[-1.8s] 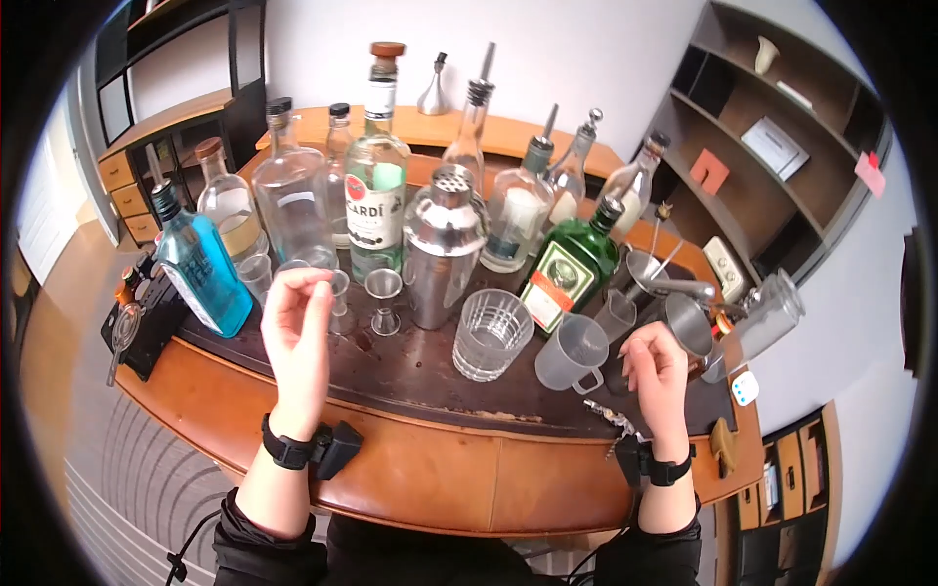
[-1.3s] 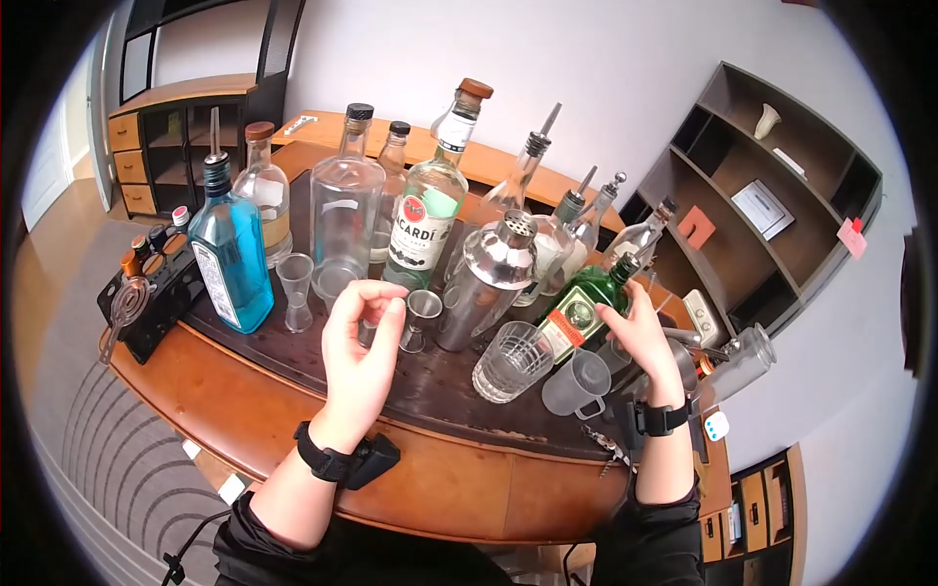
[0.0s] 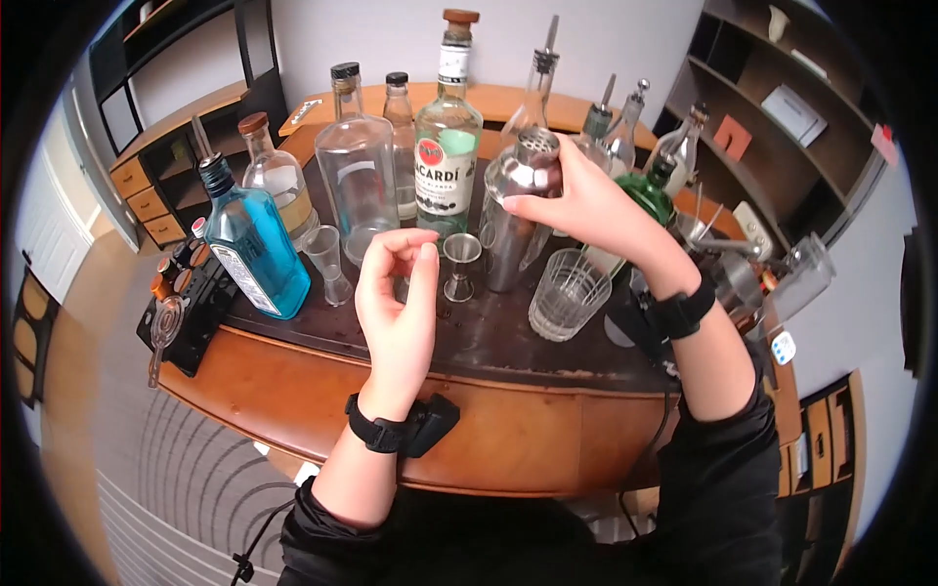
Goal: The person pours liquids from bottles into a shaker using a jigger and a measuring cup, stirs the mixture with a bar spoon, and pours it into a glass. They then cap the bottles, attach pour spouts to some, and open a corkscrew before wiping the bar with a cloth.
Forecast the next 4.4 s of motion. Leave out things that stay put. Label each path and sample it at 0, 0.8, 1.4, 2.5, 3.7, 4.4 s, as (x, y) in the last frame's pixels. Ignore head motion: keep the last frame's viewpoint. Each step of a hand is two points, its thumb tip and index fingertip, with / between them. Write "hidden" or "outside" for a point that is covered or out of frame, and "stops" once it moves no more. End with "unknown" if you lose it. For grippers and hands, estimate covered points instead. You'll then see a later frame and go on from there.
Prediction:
left hand: (428, 251)/(431, 240) (435, 249)/(439, 238) (457, 253)/(458, 242) (559, 238)/(498, 144) (554, 239)/(498, 157) (534, 232)/(494, 152)
right hand: (511, 200)/(534, 151) (513, 209)/(541, 161) (524, 205)/(553, 156) (526, 211)/(553, 170) (529, 213)/(552, 163) (548, 228)/(584, 158)

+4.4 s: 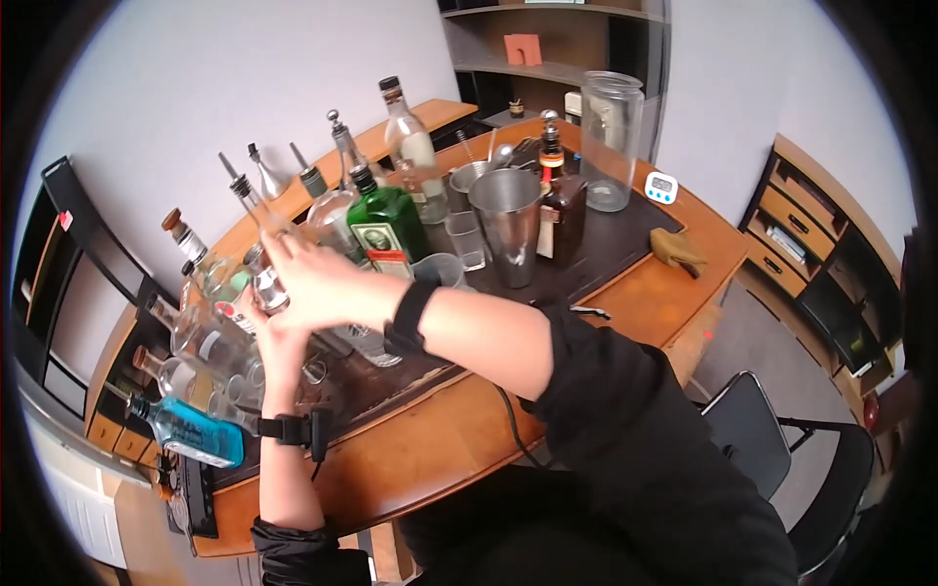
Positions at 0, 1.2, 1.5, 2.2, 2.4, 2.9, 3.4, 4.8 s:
brown cloth: (676, 251) (641, 333) (471, 412) (239, 503) (226, 529) (288, 518) (350, 465) (690, 244)
left hand: (311, 307)/(249, 281) (241, 552)/(236, 542) (232, 560)/(228, 551) outside outside outside outside (195, 504)/(193, 486)
right hand: (275, 319)/(276, 248) (659, 352)/(645, 333) (506, 438)/(467, 425) (254, 512)/(256, 512) (246, 541)/(251, 538) (311, 526)/(301, 527) (384, 481)/(373, 475) (534, 282)/(558, 279)

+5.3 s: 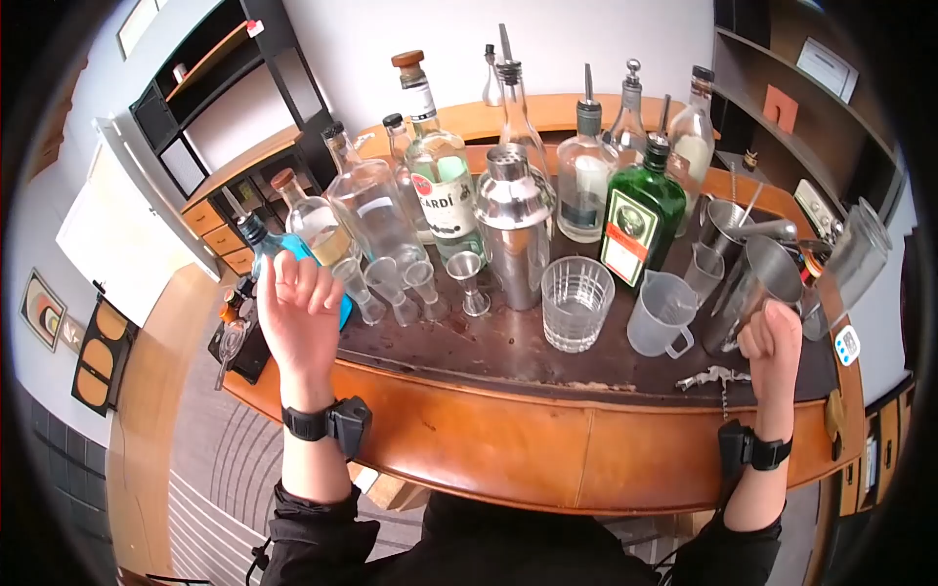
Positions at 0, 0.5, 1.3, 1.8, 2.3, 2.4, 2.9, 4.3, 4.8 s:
left hand: (265, 260)/(287, 288) (292, 263)/(316, 307) (292, 270)/(318, 310) (290, 270)/(319, 309) (292, 270)/(320, 310) (293, 270)/(321, 310) (292, 269)/(321, 309) (303, 271)/(321, 307) unknown
right hand: (773, 303)/(775, 344) (763, 307)/(765, 343) (751, 334)/(753, 357) (745, 338)/(750, 360) (739, 339)/(748, 363) (737, 339)/(747, 365) (736, 339)/(742, 365) (722, 338)/(740, 361) (720, 338)/(739, 361)

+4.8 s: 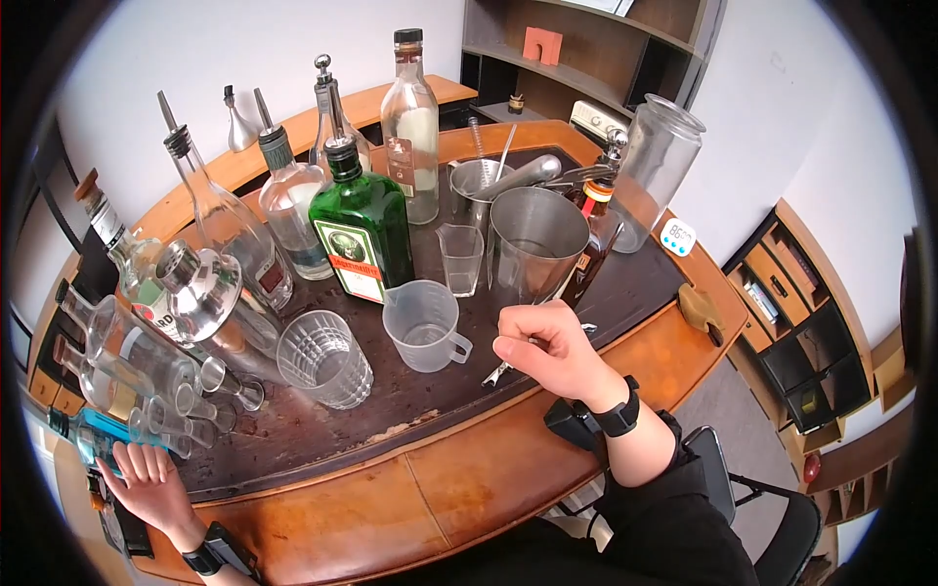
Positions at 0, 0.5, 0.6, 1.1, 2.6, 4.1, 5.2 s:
blue gin bottle with pour spout: (103, 437) (103, 437) (103, 437) (103, 437) (103, 437) (103, 437) (117, 452)

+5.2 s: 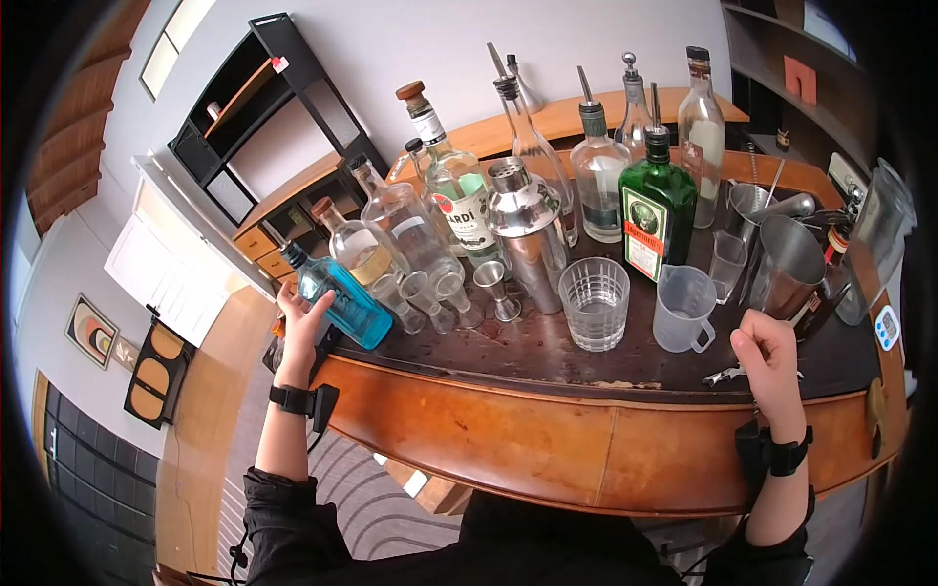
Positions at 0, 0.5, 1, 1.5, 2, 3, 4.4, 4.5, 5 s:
left hand: (329, 293)/(295, 280) (335, 296)/(313, 288) (340, 303)/(315, 288) (333, 298)/(287, 273) (597, 356)/(569, 264) (617, 338)/(576, 276) (289, 296)/(262, 287) (307, 300)/(279, 287) (332, 293)/(302, 279)

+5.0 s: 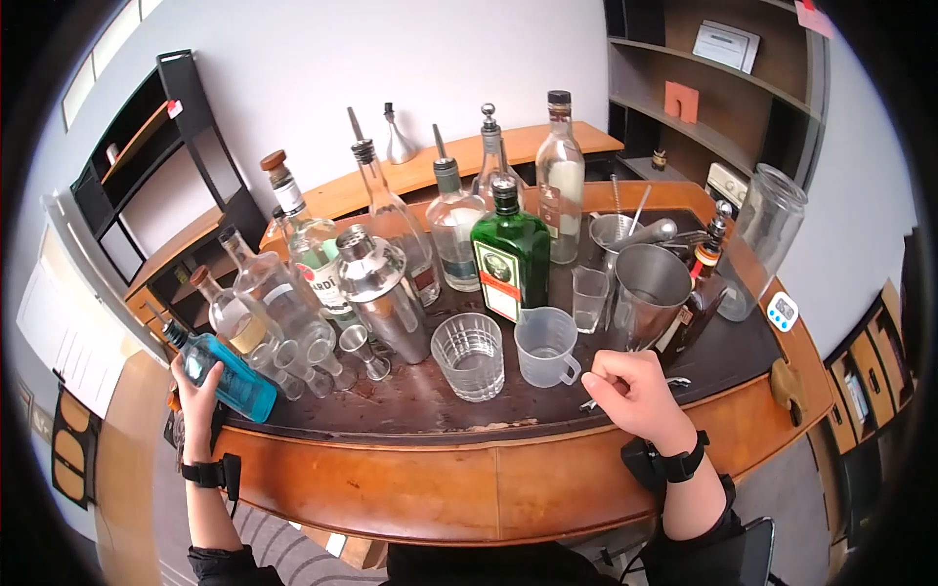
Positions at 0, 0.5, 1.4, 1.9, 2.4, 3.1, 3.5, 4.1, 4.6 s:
blue gin bottle with pour spout: (227, 377) (229, 378) (234, 394) (311, 454) (301, 453) (309, 444) (356, 479) (326, 480) (315, 477)
left hand: (215, 365)/(188, 351) (212, 364)/(186, 351) (213, 381)/(184, 367) (309, 481)/(233, 412) (316, 477)/(249, 423) (315, 481)/(248, 415) (340, 526)/(285, 433) (314, 545)/(273, 472) (326, 536)/(288, 477)
right hand: (586, 377)/(613, 389) (587, 378)/(613, 389) (589, 390)/(607, 397) (583, 383)/(609, 393) (581, 377)/(608, 389) (501, 406)/(525, 412) (275, 468)/(292, 454) (262, 429)/(284, 431) (239, 438)/(259, 435)

